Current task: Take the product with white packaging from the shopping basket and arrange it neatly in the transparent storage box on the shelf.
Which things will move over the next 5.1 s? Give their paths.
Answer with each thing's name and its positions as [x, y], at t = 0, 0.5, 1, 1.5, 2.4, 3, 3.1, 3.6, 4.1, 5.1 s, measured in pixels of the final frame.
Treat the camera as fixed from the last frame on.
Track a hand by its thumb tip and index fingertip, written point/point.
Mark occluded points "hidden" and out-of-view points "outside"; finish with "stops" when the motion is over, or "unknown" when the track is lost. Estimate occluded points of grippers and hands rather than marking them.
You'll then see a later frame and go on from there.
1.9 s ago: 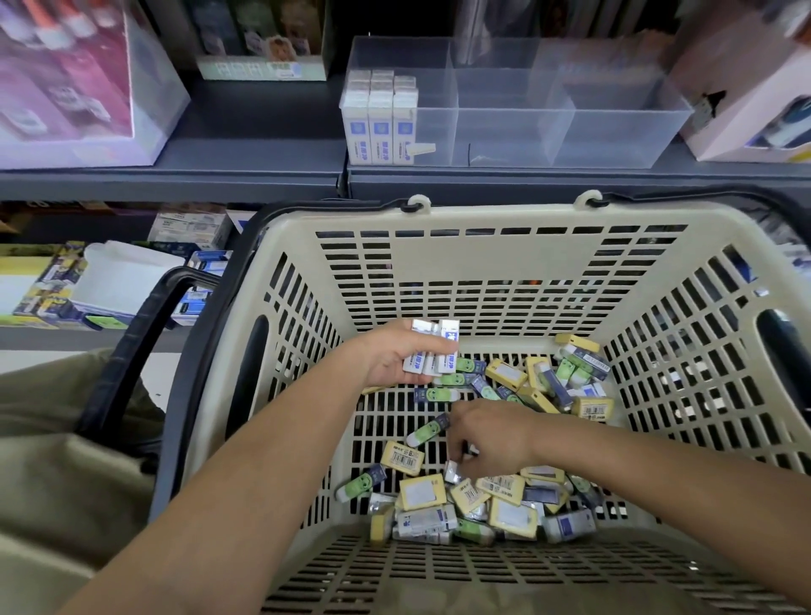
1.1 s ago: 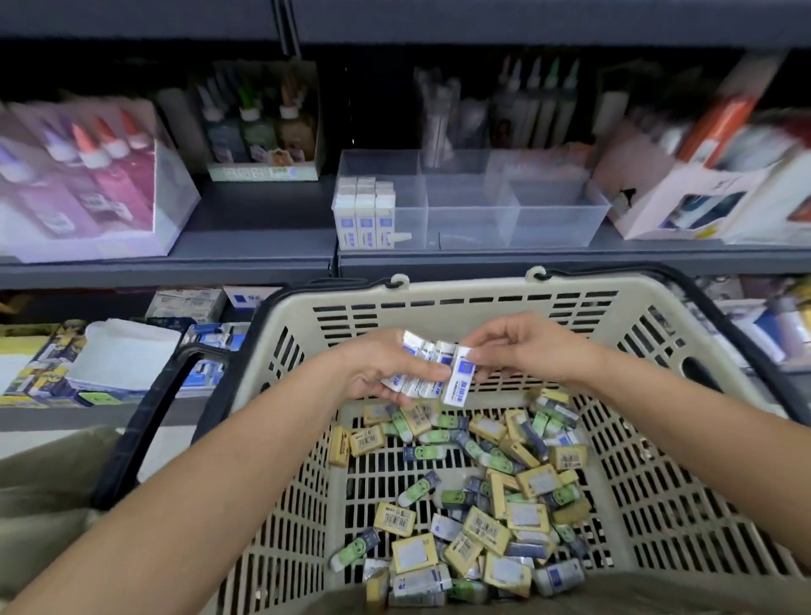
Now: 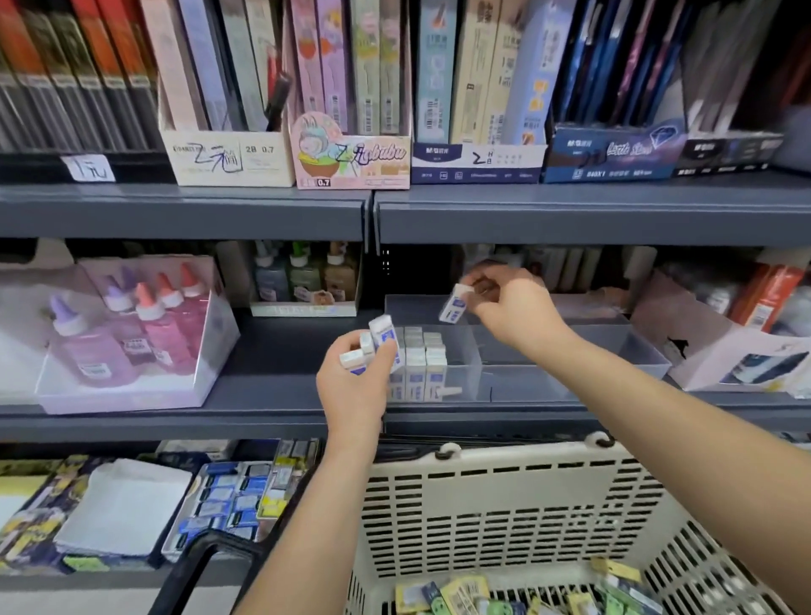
white eraser with blue label: [455, 304] [432, 324] [433, 339] hidden hidden hidden hidden hidden hidden hidden
white eraser with blue label: [387, 341] [391, 339] [391, 339] [415, 352] [454, 377] stops
white eraser with blue label: [366, 345] [371, 344] [372, 344] [393, 351] [413, 365] [455, 339] [471, 319] [455, 358] stops
white eraser with blue label: [354, 361] [359, 359] [359, 359] [377, 365] [383, 362] [392, 364] [386, 362] [396, 346] [425, 350] [433, 334]
left hand: [385, 340]/[375, 334] [394, 339]/[385, 333] [395, 339]/[386, 332] [418, 350]/[406, 338] [410, 349]/[405, 341] [419, 362]/[407, 347] [413, 360]/[400, 348] [402, 349]/[403, 330] [428, 359]/[424, 340] [407, 373]/[389, 346]
right hand: [463, 293]/[457, 287] [441, 311]/[432, 309] [452, 323]/[436, 328] [438, 313]/[435, 323] [459, 349]/[446, 357] [465, 311]/[466, 317] [481, 298]/[480, 302] [455, 343]/[445, 348] [428, 338]/[422, 343] [471, 339]/[458, 325]

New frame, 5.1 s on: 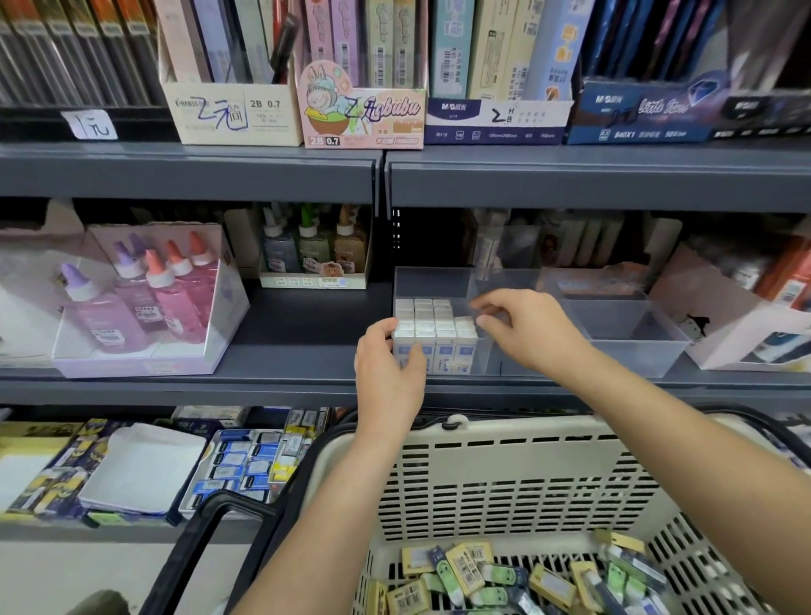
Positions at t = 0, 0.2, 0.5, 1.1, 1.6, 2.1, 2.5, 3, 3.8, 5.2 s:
white eraser with blue label: hidden hidden hidden outside outside outside outside outside outside [460, 586]
left hand: [414, 344]/[397, 317] [428, 370]/[415, 338] [542, 524]/[533, 495] outside outside outside outside outside outside [467, 606]/[471, 582]
right hand: [480, 312]/[468, 297] [526, 357]/[512, 343] [575, 565]/[576, 577] outside outside outside outside outside outside outside

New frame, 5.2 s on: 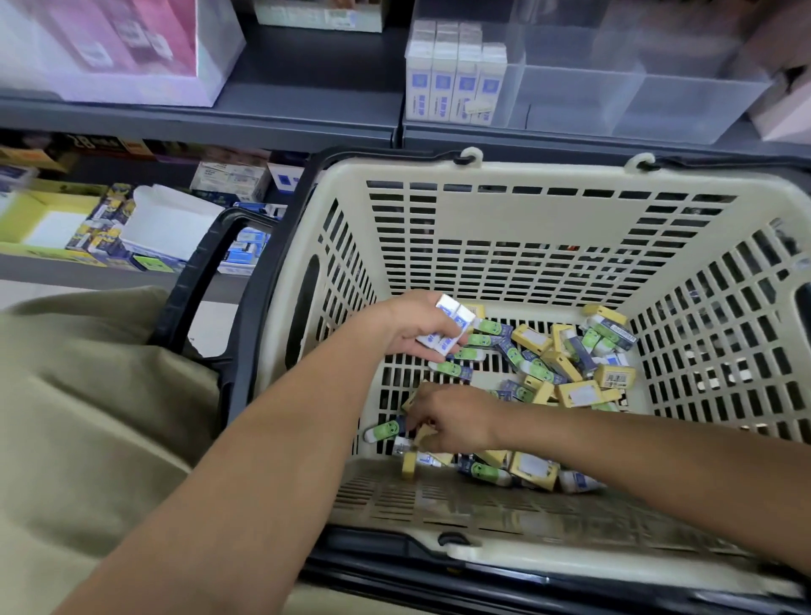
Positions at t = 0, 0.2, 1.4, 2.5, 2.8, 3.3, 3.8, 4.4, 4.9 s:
white eraser with blue label: [440, 322] [441, 319] [436, 329] [400, 36] [412, 43] [430, 51] [436, 32] [441, 50] [487, 7]
white eraser with blue label: [452, 325] [455, 323] [453, 298] [428, 29] [441, 33] [460, 52] outside [498, 48] [489, 44]
white eraser with blue label: [428, 459] [429, 447] [470, 325] outside [492, 30] [492, 19] [492, 6] hidden hidden
left hand: [456, 333]/[463, 318] [458, 332]/[465, 316] [471, 320]/[470, 311] [424, 30]/[423, 18] [436, 38]/[435, 30] [459, 47]/[458, 50] [443, 39]/[457, 12] [438, 53]/[432, 29] [435, 50]/[444, 13]
right hand: [417, 447]/[407, 428] [427, 459]/[415, 429] [476, 324]/[475, 321] outside [503, 25]/[492, 31] [469, 8]/[471, 33] outside [509, 32]/[495, 51] outside

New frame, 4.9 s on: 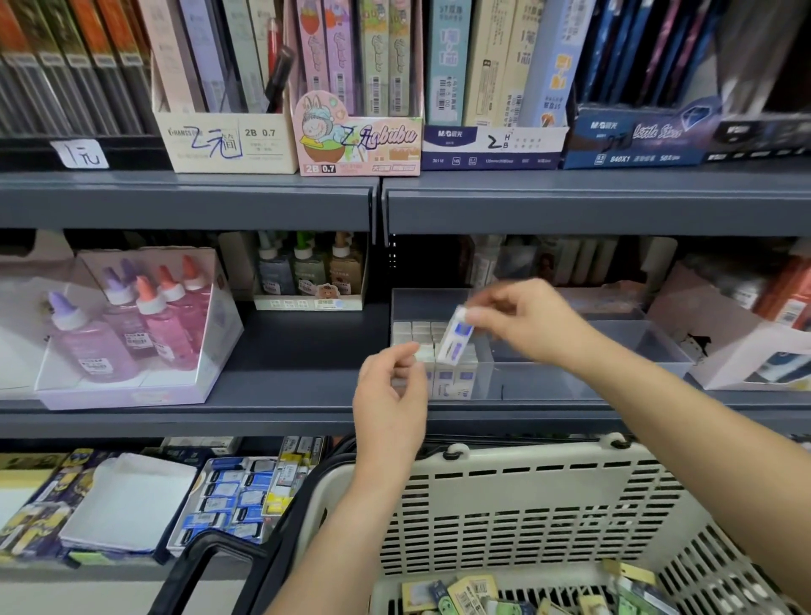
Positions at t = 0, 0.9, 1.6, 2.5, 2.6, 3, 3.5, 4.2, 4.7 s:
left hand: [415, 363]/[421, 344] [414, 372]/[400, 344] [424, 385]/[420, 358] outside outside outside outside outside outside
right hand: [464, 306]/[465, 311] [466, 314]/[459, 311] [569, 446]/[552, 428] outside outside outside outside outside outside

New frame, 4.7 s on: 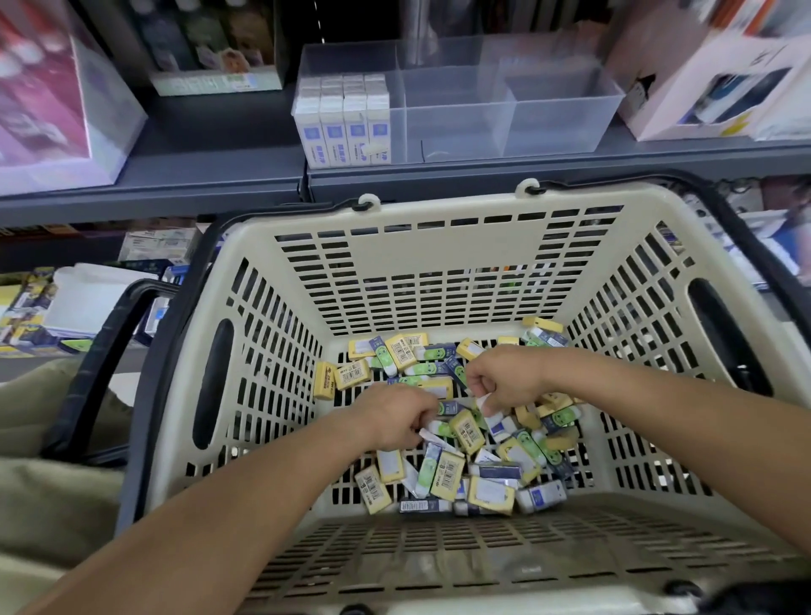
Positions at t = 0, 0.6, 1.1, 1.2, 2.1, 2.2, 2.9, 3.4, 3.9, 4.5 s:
white eraser with blue label: [438, 441] [440, 359] [411, 314] [427, 316] [412, 354] [415, 364] [412, 373] [421, 354] [419, 373] [398, 343]
white eraser with blue label: [487, 404] [473, 350] [452, 305] [445, 308] [421, 351] [424, 361] [422, 370] [432, 351] [429, 370] [410, 366]
white eraser with blue label: hidden hidden hidden hidden hidden hidden hidden hidden [500, 431] [429, 361]
left hand: [422, 435]/[428, 423] [442, 348]/[440, 341] [425, 319]/[428, 313] [441, 323]/[443, 314] [442, 356]/[438, 345] [445, 362]/[440, 353] [447, 374]/[443, 366] [457, 352]/[451, 344] [453, 371]/[449, 363] [434, 340]/[424, 344]
right hand: [479, 413]/[479, 394] [474, 332]/[471, 334] [460, 316]/[460, 315] [452, 326]/[453, 325] [477, 438]/[466, 445] [480, 442]/[463, 448] [523, 459]/[508, 459] [549, 482]/[536, 474] [498, 414]/[486, 401] [442, 379]/[441, 364]

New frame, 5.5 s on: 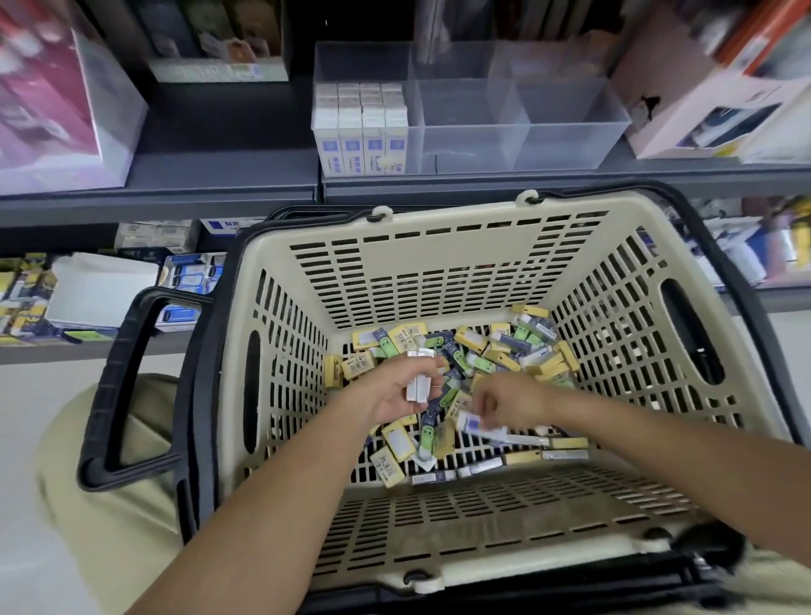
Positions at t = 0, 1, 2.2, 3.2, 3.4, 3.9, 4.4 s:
white eraser with blue label: [413, 377] [422, 355] [419, 357] [424, 334] [420, 316] [395, 212] [333, 150]
white eraser with blue label: [419, 377] [434, 355] [429, 358] [433, 335] [431, 319] [410, 211] [346, 145]
white eraser with blue label: [426, 377] [447, 348] [438, 349] [439, 325] [439, 306] [418, 194] [346, 127]
white eraser with blue label: [479, 426] [453, 365] [446, 360] [447, 341] [449, 325] [429, 230] [372, 158]
white eraser with blue label: hidden [523, 363] [530, 341] [483, 330] [478, 318] [455, 223] [440, 86]
left hand: [445, 377]/[448, 366] [466, 345]/[454, 346] [470, 358]/[446, 346] [471, 337]/[453, 322] [471, 323]/[459, 310] [453, 225]/[435, 204] [395, 144]/[373, 127]
right hand: [478, 413]/[476, 409] [546, 356]/[519, 337] [546, 343]/[534, 324] [477, 332]/[474, 318] [481, 300]/[476, 307] [468, 194]/[457, 204] [452, 87]/[438, 66]

